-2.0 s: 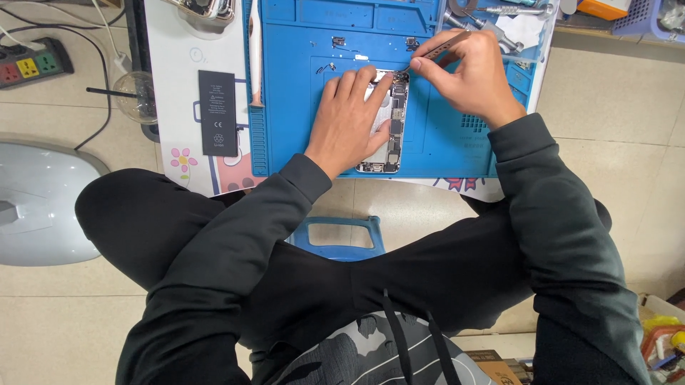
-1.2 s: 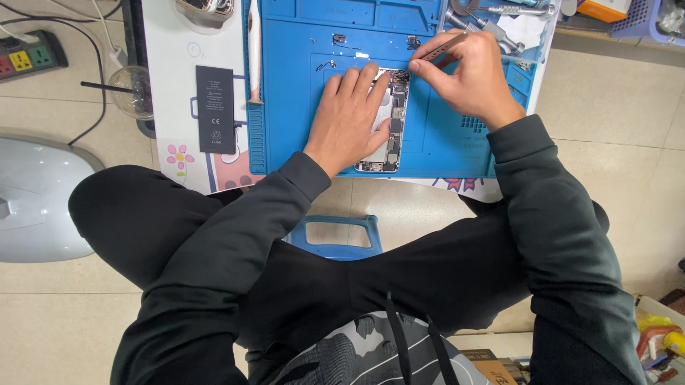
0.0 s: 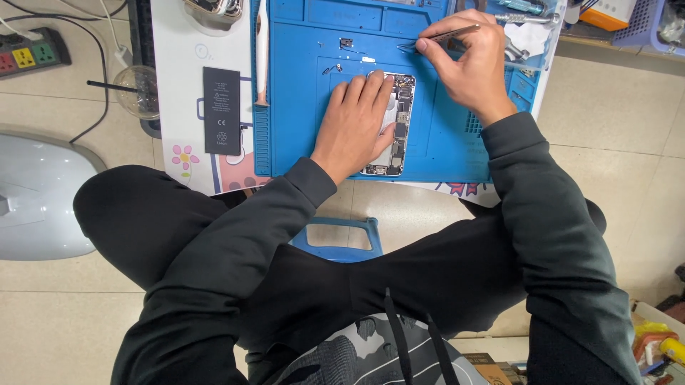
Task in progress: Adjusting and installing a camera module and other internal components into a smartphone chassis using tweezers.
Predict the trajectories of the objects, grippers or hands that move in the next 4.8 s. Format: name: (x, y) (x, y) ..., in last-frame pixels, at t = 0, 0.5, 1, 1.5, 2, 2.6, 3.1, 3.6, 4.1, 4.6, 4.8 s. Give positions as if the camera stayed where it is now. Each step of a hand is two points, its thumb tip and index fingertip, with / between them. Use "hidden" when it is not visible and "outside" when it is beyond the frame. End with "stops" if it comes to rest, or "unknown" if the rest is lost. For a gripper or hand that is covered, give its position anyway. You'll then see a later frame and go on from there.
metal tweezers: (443, 36) (442, 39) (465, 78) (465, 104) (545, 91) (482, 136) (471, 151) (467, 151) (467, 93) (441, 90) (441, 90)
tiny screw: hidden (401, 50) (412, 99) (410, 127) (404, 122) (419, 126) (417, 119) (416, 120) (421, 87) hidden hidden
left hand: (396, 124)/(388, 77) (397, 124)/(388, 78) (401, 106)/(402, 94) (404, 124)/(407, 119) (400, 119)/(401, 117) (412, 126)/(420, 125) (409, 118)/(415, 119) (408, 119)/(414, 119) (385, 116)/(386, 84) (387, 114)/(388, 80) (386, 113)/(389, 80)
right hand: (418, 38)/(423, 36) (416, 41)/(420, 39) (434, 80)/(430, 89) (440, 105)/(431, 117) (532, 83)/(512, 87) (446, 124)/(452, 124) (434, 130)/(437, 141) (432, 129)/(429, 144) (438, 90)/(444, 83) (420, 87)/(416, 86) (420, 87)/(418, 85)

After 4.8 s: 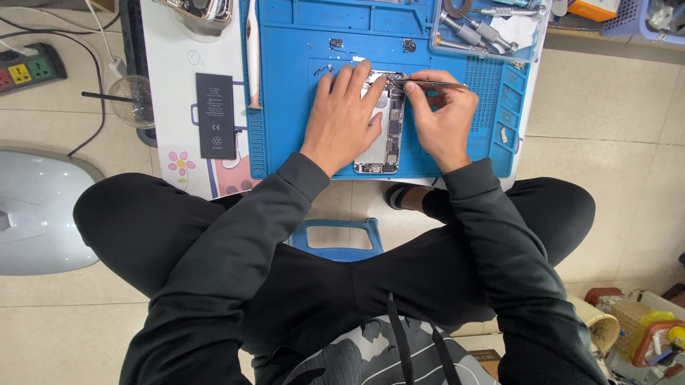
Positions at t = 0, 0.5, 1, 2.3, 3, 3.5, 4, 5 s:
metal tweezers: (431, 84) (430, 84) (434, 83) (430, 83) (427, 83) (456, 80) (463, 130) (457, 137)
right hand: (411, 83)/(408, 81) (409, 83)/(407, 80) (412, 82)/(410, 80) (411, 81)/(409, 79) (411, 80)/(408, 78) (436, 75)/(438, 70) (475, 116)/(465, 110) (485, 39)/(493, 25)

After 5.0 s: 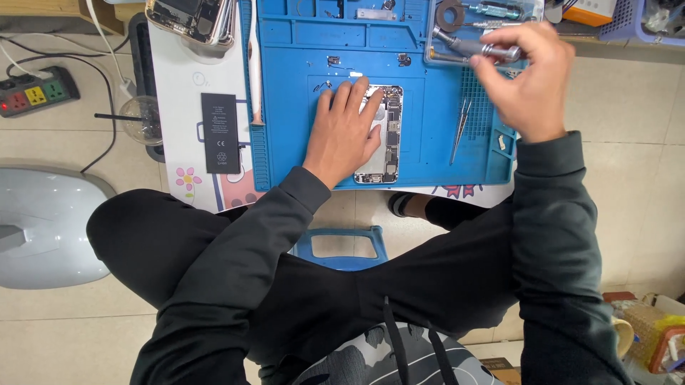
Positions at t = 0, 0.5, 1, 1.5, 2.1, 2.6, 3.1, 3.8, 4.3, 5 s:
thick grey precision screwdriver: (484, 49) (439, 85) (419, 74) (414, 76) (413, 76) (403, 75) (393, 84) hidden hidden hidden
right hand: (475, 53)/(482, 40) (417, 91)/(424, 88) (399, 80)/(400, 76) (397, 80)/(397, 78) (395, 81)/(395, 79) (383, 84)/(402, 56) (393, 66)/(383, 58) (387, 63)/(378, 62) (377, 63)/(389, 67) (384, 65)/(379, 56)

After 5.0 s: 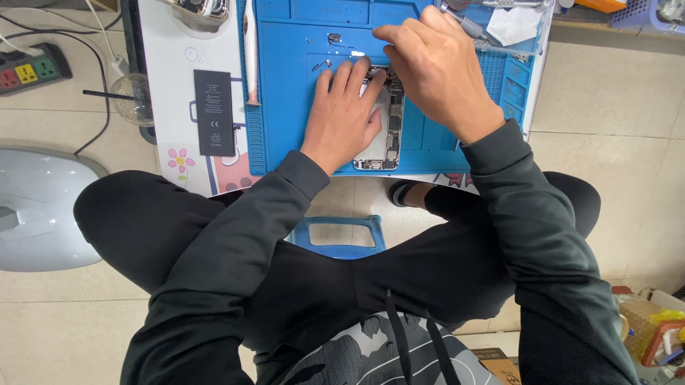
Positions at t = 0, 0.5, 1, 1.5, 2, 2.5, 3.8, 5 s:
thick grey precision screwdriver: hidden (436, 54) (440, 75) (432, 71) (422, 71) (423, 73) (423, 78) (511, 17)
right hand: (389, 41)/(384, 31) (449, 30)/(444, 18) (416, 72)/(425, 81) (411, 64)/(407, 62) (403, 64)/(401, 63) (403, 67)/(401, 63) (403, 71)/(400, 66) (498, 14)/(509, 6)

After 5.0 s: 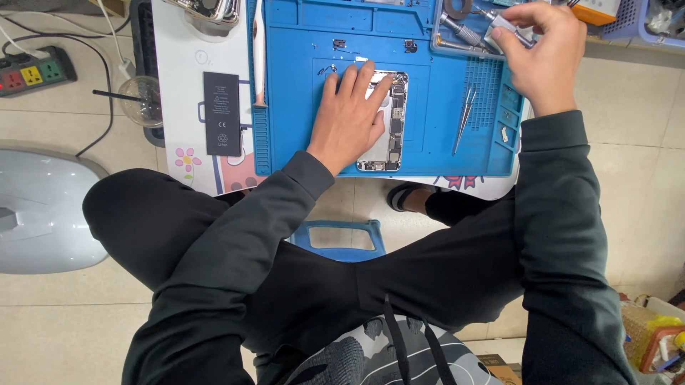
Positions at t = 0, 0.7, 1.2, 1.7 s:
thick grey precision screwdriver: (507, 27) (492, 33) stops
slim silver precision screwdriver: (503, 13) (503, 13) (513, 17) (566, 22)
right hand: (494, 23)/(505, 17) (488, 31)/(491, 25) (503, 21)/(514, 10) (545, 29)/(560, 19)

